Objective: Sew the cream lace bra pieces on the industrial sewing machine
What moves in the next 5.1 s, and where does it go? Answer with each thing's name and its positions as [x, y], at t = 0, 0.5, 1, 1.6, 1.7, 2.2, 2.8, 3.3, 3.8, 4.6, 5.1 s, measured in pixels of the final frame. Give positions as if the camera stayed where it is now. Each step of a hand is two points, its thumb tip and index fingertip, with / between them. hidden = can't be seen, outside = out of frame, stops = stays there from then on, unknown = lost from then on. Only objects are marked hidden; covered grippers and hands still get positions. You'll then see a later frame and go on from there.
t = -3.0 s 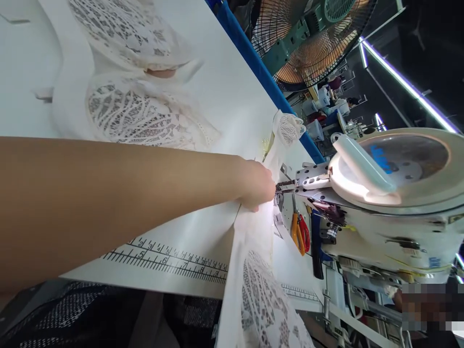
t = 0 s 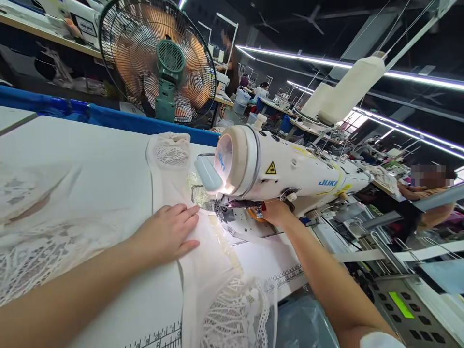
cream lace bra piece: [199, 246] [205, 248] [208, 254] [208, 258] [208, 259] [207, 262] [207, 261] [206, 257] [203, 261] [191, 258] [189, 249]
small flat metal screwdriver: [270, 232] [271, 226] [223, 228] [204, 208] [203, 208] [205, 209] [227, 231] [208, 213] [210, 214] [277, 231] [277, 232]
left hand: [195, 240]/[193, 224] [197, 241]/[199, 219] [201, 245]/[201, 217] unknown
right hand: [261, 210]/[262, 208] [275, 232]/[273, 230] [230, 238]/[222, 230] [208, 219]/[201, 214] [208, 219]/[200, 214] [214, 222]/[207, 223] [236, 232]/[227, 229] [216, 226]/[206, 218] [216, 226]/[209, 224] [281, 233]/[277, 228] [244, 242]/[239, 243]

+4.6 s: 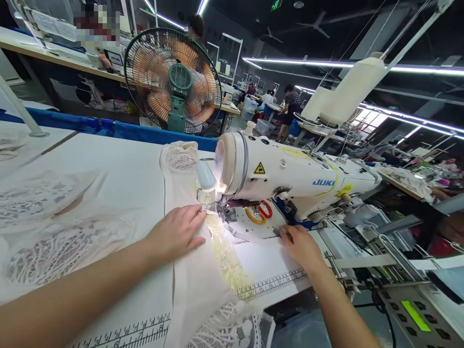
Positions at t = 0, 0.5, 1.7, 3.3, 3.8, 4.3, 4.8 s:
cream lace bra piece: [194, 253] [192, 246] [198, 246] [196, 253] [196, 267] stops
round JUKI machine end cover: [224, 162] [224, 162] [224, 162] [224, 162] [224, 162] [224, 162] [206, 150]
left hand: [201, 235]/[201, 218] [206, 231]/[207, 207] [212, 228]/[218, 211] [208, 214]/[207, 213] [215, 207]/[215, 201] [194, 243]/[191, 253] [186, 250]/[182, 260]
right hand: [282, 234]/[278, 229] [243, 241]/[239, 242] [258, 248]/[258, 256] unknown

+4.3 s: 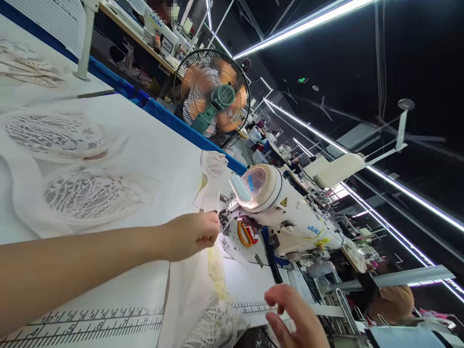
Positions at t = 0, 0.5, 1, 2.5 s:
round JUKI machine end cover: [255, 185] [260, 171] [252, 136] [252, 136]
left hand: [210, 240]/[205, 248] [197, 245]/[193, 252] [197, 241]/[189, 245] [196, 242]/[193, 247]

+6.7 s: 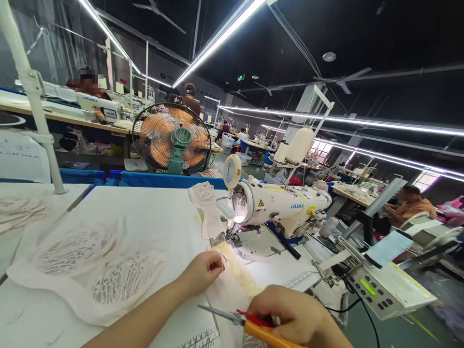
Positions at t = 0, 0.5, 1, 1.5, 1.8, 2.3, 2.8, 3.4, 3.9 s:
red and orange handled scissors: [250, 324] [278, 253] [266, 243] stops
metal tweezers: hidden hidden hidden [263, 234] [279, 216] [225, 195] [222, 196] [232, 194] [229, 196]
left hand: [220, 271]/[219, 275] [222, 269]/[219, 274] [221, 270]/[217, 273] [215, 273]/[212, 274] [217, 274]/[213, 274] [215, 274]/[211, 273] [213, 275]/[210, 274] [212, 276]/[211, 277] [211, 280]/[212, 277]
right hand: outside/[261, 346] [275, 252]/[283, 251] unknown

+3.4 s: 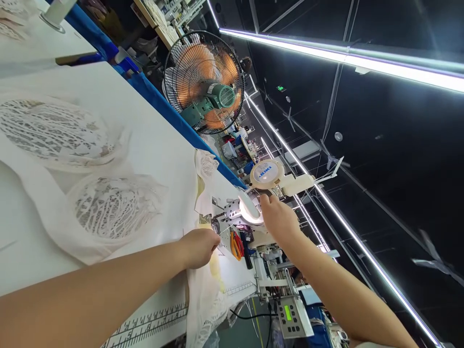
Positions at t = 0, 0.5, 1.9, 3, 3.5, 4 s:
right hand: [269, 210]/[264, 207] [266, 209]/[263, 208] [277, 202]/[276, 205] [271, 197]/[271, 200] stops

